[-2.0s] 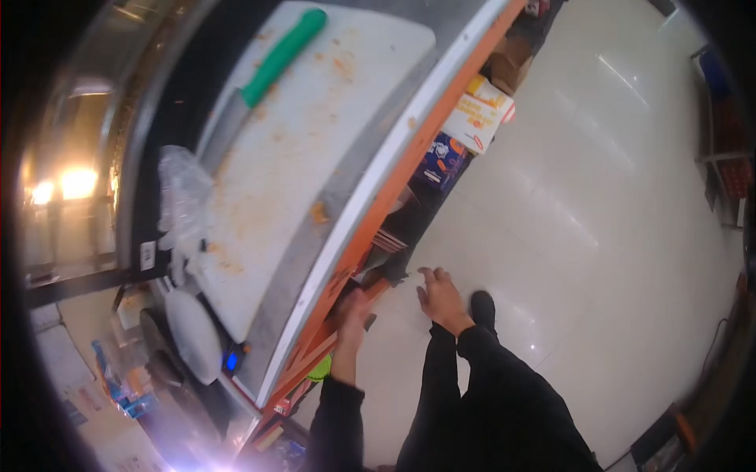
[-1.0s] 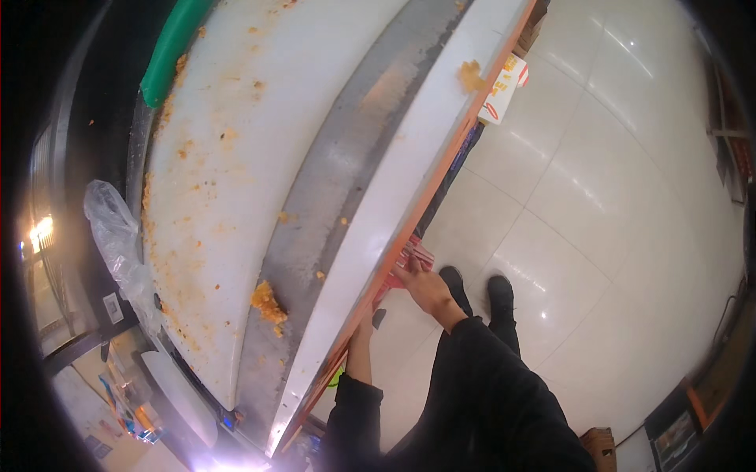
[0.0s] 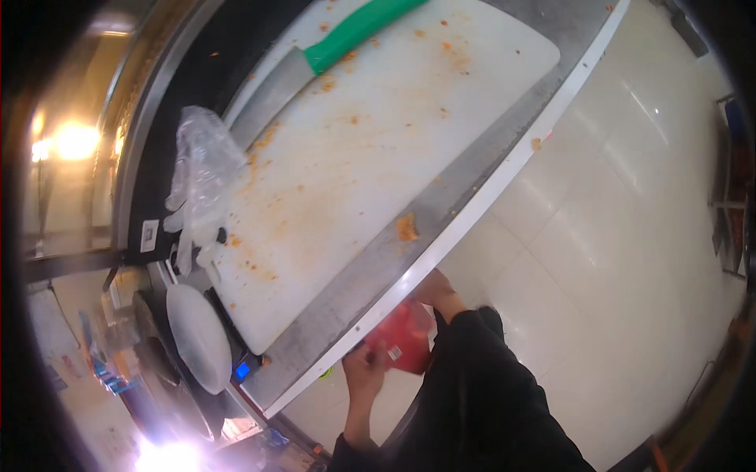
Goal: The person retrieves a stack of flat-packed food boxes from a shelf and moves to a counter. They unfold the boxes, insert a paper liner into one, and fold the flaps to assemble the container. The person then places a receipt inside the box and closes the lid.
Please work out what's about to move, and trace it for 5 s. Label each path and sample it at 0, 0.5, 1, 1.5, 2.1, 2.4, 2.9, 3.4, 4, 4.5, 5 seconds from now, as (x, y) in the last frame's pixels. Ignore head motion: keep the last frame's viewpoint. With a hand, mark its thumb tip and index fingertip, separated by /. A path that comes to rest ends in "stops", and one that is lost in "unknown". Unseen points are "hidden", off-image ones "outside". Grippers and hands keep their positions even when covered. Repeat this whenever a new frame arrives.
red and white takeaway box: (402, 335) (451, 390) outside outside (204, 438) (180, 412) (169, 431) stops
red and white takeaway box: (402, 335) (450, 394) outside outside outside outside outside (202, 452) (201, 460) outside outside
red and white folding food carton: (402, 335) (450, 394) outside outside outside outside outside outside outside outside outside
left hand: (383, 342)/(384, 347) (467, 438)/(475, 416) outside outside outside outside outside outside outside outside outside
right hand: (409, 286)/(409, 256) (480, 431)/(493, 370) outside outside (202, 434)/(206, 424) (159, 399)/(148, 375) outside (184, 442)/(198, 435) (190, 455)/(187, 442) outside/(214, 470) outside/(189, 463)

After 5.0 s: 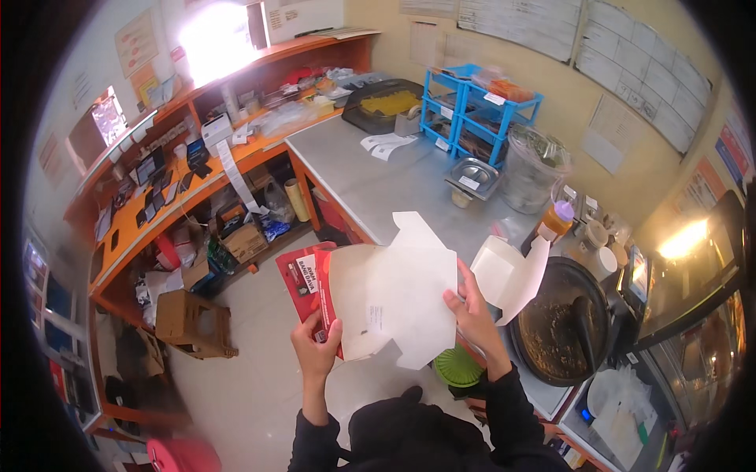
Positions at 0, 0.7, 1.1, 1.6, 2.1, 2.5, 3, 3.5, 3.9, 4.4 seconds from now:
red and white takeaway box: (387, 295) (429, 294) (449, 295) (466, 297) (509, 319) (532, 334) (511, 366) (489, 382) (437, 364) (379, 284)
red and white folding food carton: (302, 281) (329, 276) (346, 263) (372, 257) (432, 263) (457, 279) (424, 314) (398, 336) (354, 295) (308, 235)
left hand: (337, 321)/(330, 311) (393, 344)/(366, 317) (407, 345)/(378, 319) (425, 342)/(399, 314) (459, 358)/(440, 322) (476, 378)/(461, 339) (441, 397)/(433, 368) (424, 407)/(410, 383) (384, 380)/(363, 351) (327, 309)/(311, 281)
right hand: (445, 294)/(453, 266) (405, 324)/(401, 302) (421, 322)/(421, 295) (433, 318)/(436, 297) (474, 324)/(478, 316) (489, 344)/(498, 331) (473, 386)/(477, 374) (431, 423)/(431, 421) (466, 451)/(474, 442) (471, 415)/(472, 414)

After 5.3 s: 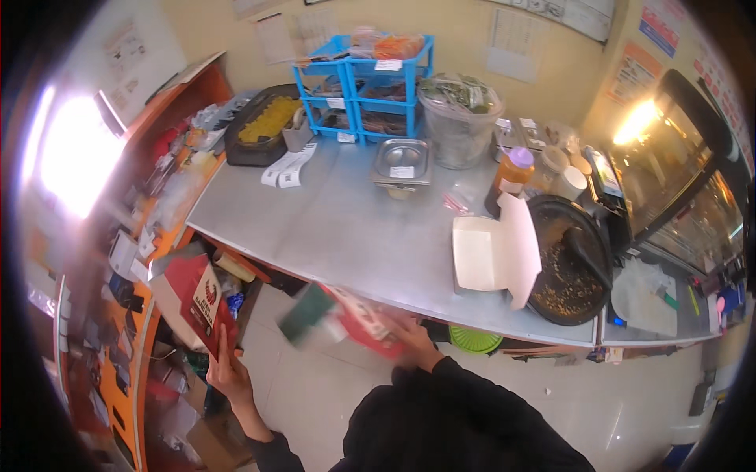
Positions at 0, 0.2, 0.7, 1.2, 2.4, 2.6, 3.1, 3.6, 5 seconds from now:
red and white takeaway box: (345, 319) (383, 266) (300, 320) (433, 255) (327, 222) stops
red and white folding food carton: (193, 300) (192, 301) (185, 411) (315, 246) (328, 278) (323, 261) (323, 238) (288, 232) (286, 238)
left hand: (225, 349)/(221, 327) (219, 363)/(216, 339) (205, 390)/(185, 387) (323, 280)/(328, 255) (261, 291)/(249, 268) (247, 277)/(241, 247) (266, 242)/(280, 224) (258, 262)/(247, 230) (245, 246)/(244, 231)
right hand: (394, 335)/(382, 315) (423, 304)/(418, 277) (343, 317)/(329, 296) (458, 267)/(460, 251) (379, 258)/(378, 258) (396, 237)/(393, 227) (388, 218)/(404, 181) (345, 252)/(312, 191) (305, 288)/(305, 279)

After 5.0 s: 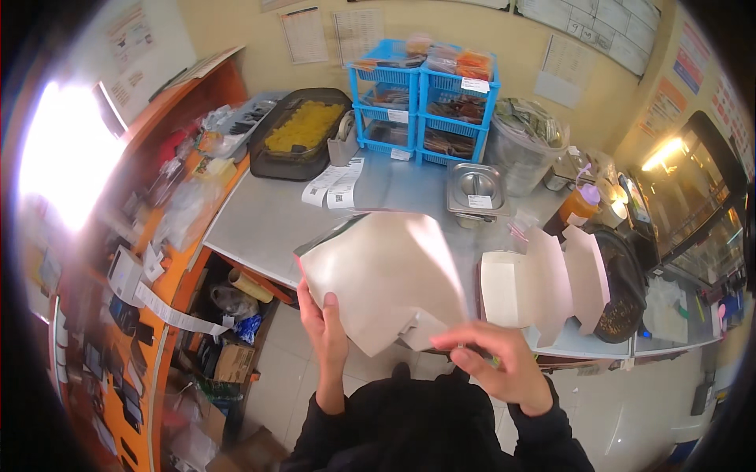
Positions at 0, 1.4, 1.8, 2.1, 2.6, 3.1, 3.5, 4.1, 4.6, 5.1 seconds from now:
red and white folding food carton: (384, 281) (418, 282) (403, 293) (415, 283) (428, 278) (425, 295) (446, 284) (452, 277) (437, 283) (424, 285)
left hand: (329, 292)/(319, 270) (348, 305)/(350, 281) (338, 291)/(345, 271) (346, 309)/(339, 280) (356, 317)/(364, 304) (370, 267)/(363, 244) (362, 249)/(374, 249) (385, 303)/(378, 288) (352, 319)/(377, 310) (329, 312)/(347, 310)
right hand: (455, 352)/(444, 340) (482, 298)/(481, 290) (469, 321)/(473, 304) (478, 319)/(480, 304) (498, 293)/(497, 285) (494, 311)/(494, 297) (513, 297)/(514, 290) (505, 306)/(509, 297) (511, 305)/(510, 300) (476, 319)/(481, 306)

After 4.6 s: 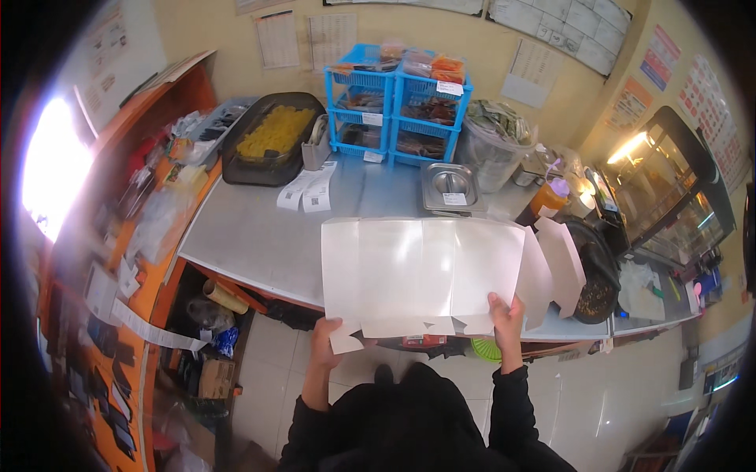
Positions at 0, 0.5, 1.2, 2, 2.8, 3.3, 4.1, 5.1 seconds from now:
red and white folding food carton: (421, 278) (405, 283) (394, 259) stops
white tissue: hidden hidden hidden hidden hidden hidden (164, 365) (344, 270)
left hand: (340, 321)/(363, 310) (313, 317)/(330, 314) (288, 299)/(281, 295) (171, 450)/(159, 451) (118, 422)/(115, 420) (89, 405)/(81, 400) (147, 359)/(155, 337) (315, 259)/(319, 266)
right hand: (491, 294)/(490, 290) (458, 311)/(461, 299) (353, 325)/(352, 293) (54, 328)/(51, 325) unknown

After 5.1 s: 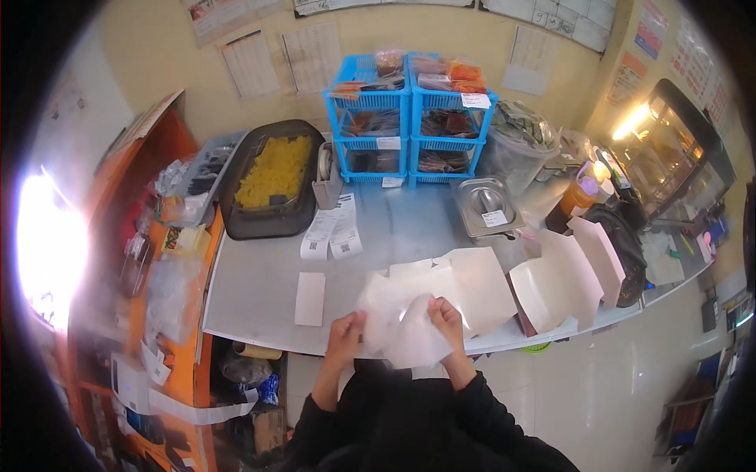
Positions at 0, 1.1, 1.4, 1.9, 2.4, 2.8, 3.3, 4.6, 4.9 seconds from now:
red and white folding food carton: (455, 289) (455, 289) (455, 289) (455, 289) (455, 289) (438, 309) (435, 312) (436, 307) (449, 306)
white tissue: (399, 321) (419, 333) (415, 322) (399, 295) (430, 323) (471, 300) (465, 315) (444, 271) (405, 301)
left hand: (364, 315)/(368, 319) (405, 326)/(401, 317) (364, 306)/(363, 301) (392, 298)/(374, 285) (416, 326)/(419, 313) (396, 371)/(384, 314) (391, 373)/(376, 312) (392, 370)/(379, 320) (396, 366)/(390, 338)
right hand: (429, 301)/(424, 313) (417, 305)/(436, 313) (420, 302)/(432, 302) (402, 299)/(410, 293) (445, 301)/(452, 301) (469, 317)/(468, 297) (465, 326)/(463, 306) (445, 295)/(448, 273) (421, 310)/(424, 291)

